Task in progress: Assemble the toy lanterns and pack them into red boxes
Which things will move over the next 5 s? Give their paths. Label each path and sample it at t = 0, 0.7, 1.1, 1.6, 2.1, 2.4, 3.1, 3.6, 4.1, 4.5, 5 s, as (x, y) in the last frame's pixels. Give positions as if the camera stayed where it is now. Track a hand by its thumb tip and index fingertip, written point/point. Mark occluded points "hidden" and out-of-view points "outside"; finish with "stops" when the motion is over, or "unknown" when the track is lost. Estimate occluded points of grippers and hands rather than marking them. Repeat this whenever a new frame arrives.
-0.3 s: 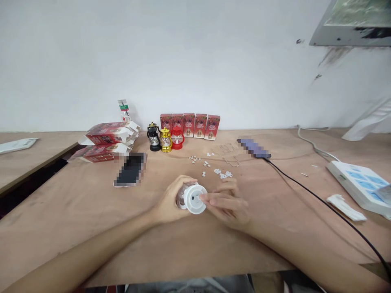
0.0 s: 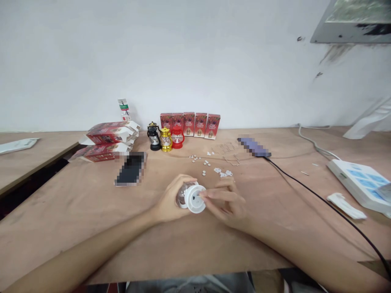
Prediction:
white toy lantern: (192, 197) (191, 193) (189, 194) (173, 172) (170, 171) (164, 168) (180, 176) stops
left hand: (198, 208)/(196, 184) (195, 200)/(194, 180) (193, 198)/(194, 180) (179, 172)/(174, 166) (171, 164)/(168, 162) (166, 159)/(161, 157) (178, 167)/(176, 166) stops
right hand: (206, 195)/(204, 197) (200, 189)/(205, 182) (199, 190)/(205, 188) (225, 160)/(235, 154) (211, 171)/(205, 162) (196, 205)/(190, 195) (195, 188)/(196, 167) (195, 187)/(196, 167) (195, 188)/(195, 167) (197, 187)/(194, 166) (195, 187)/(195, 171)

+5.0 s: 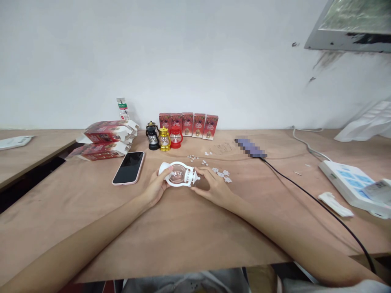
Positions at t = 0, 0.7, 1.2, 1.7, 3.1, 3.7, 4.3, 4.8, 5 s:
white toy lantern: (178, 175) (182, 176) (186, 175) (192, 175) (199, 173) stops
red cardboard lantern box: (99, 151) (99, 151) (99, 151) (99, 151) (139, 156) (163, 181) (166, 181) (163, 188) (163, 189)
left hand: (175, 167)/(176, 167) (185, 184)/(177, 173) (189, 188)/(179, 180) (193, 193)/(178, 179) (147, 166)/(143, 153) (168, 194)/(174, 191) (172, 194)/(179, 185) (175, 209)/(178, 197) (173, 209)/(177, 197)
right hand: (193, 186)/(192, 170) (201, 179)/(198, 167) (201, 185)/(194, 172) (195, 187)/(207, 158) (198, 202)/(195, 195) (198, 198)/(187, 190) (192, 192)/(190, 187) (196, 204)/(192, 195) (200, 209)/(184, 207)

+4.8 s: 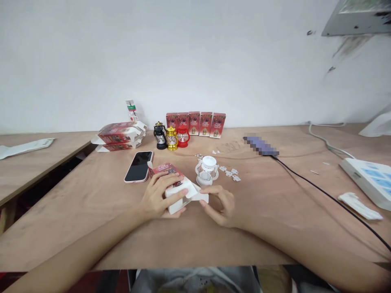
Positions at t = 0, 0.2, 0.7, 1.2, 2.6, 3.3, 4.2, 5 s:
white toy lantern: (207, 171) (207, 171) (207, 171) (207, 171) (207, 171) (208, 168) (213, 142) (213, 142)
red cardboard lantern box: (172, 185) (173, 186) (174, 187) (174, 186) (176, 180) (175, 180) (198, 177) (203, 170)
left hand: (184, 206)/(186, 194) (182, 206)/(185, 194) (187, 206)/(188, 196) (189, 211)/(190, 200) (173, 192)/(164, 164) (178, 186)/(180, 175) (205, 176)/(204, 156) (202, 180)/(198, 158)
right hand: (204, 201)/(200, 193) (209, 206)/(193, 203) (193, 201)/(195, 201) (188, 207)/(187, 186) (190, 211)/(187, 218) (205, 172)/(209, 155) (228, 121)/(212, 131) (209, 153)/(211, 123)

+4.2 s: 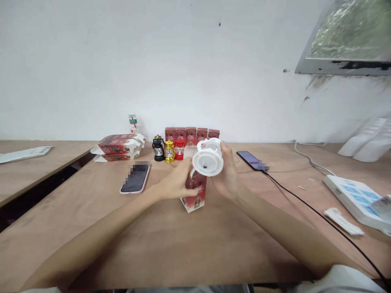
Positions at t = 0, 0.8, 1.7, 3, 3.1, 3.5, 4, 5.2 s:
white toy lantern: (208, 157) (208, 156) (201, 165) hidden hidden hidden hidden hidden
red cardboard lantern box: (194, 189) (199, 182) (199, 182) (195, 180) (195, 180) (196, 179) (230, 139) (224, 140)
left hand: (200, 188)/(200, 169) (198, 193)/(194, 171) (199, 193)/(191, 166) (198, 194)/(188, 167) (199, 194)/(186, 166) (202, 195)/(183, 159) (191, 193)/(186, 177) (192, 193)/(187, 179)
right hand: (220, 140)/(207, 147) (204, 167)/(207, 140) (201, 167)/(204, 165) (201, 170)/(193, 168) (200, 170)/(192, 166) (200, 176)/(201, 177) (228, 145)/(236, 122) unknown

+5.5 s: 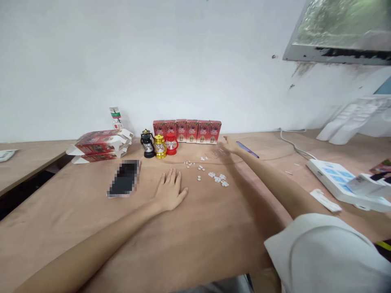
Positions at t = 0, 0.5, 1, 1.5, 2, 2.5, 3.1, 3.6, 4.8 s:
gold toy lantern: (159, 146) (159, 146) (159, 146) (159, 146) (159, 146) (159, 146) (159, 146) (162, 146) (180, 192)
right hand: (218, 143)/(222, 136) (223, 153)/(223, 151) (222, 153)/(227, 147) (220, 154)/(226, 147) (221, 153)/(228, 147) (221, 152)/(227, 147) (226, 161)/(229, 156) (222, 163)/(225, 158) (191, 211)/(186, 192)

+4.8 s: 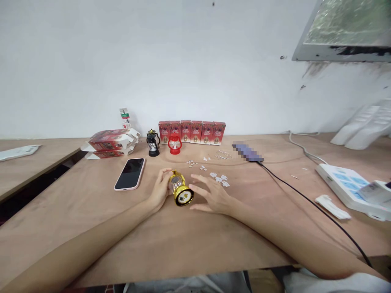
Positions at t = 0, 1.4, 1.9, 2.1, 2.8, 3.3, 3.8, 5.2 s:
gold toy lantern: (180, 189) (178, 182) (188, 184) (190, 187) (185, 183) (188, 186) stops
small silver button battery: hidden hidden (194, 192) (193, 188) (187, 184) (190, 189) (191, 189) (193, 186)
left hand: (173, 172)/(172, 171) (184, 187)/(182, 171) (188, 191)/(190, 173) (191, 193)/(194, 174) (191, 190)/(187, 172) (191, 191)/(191, 174) (191, 192)/(193, 175) (192, 193)/(192, 172)
right hand: (190, 207)/(185, 188) (200, 178)/(200, 181) (197, 190)/(196, 192) (197, 186)/(196, 189) (204, 176)/(202, 174) (201, 186)/(196, 186) (199, 185)/(198, 184) (211, 178)/(214, 173)

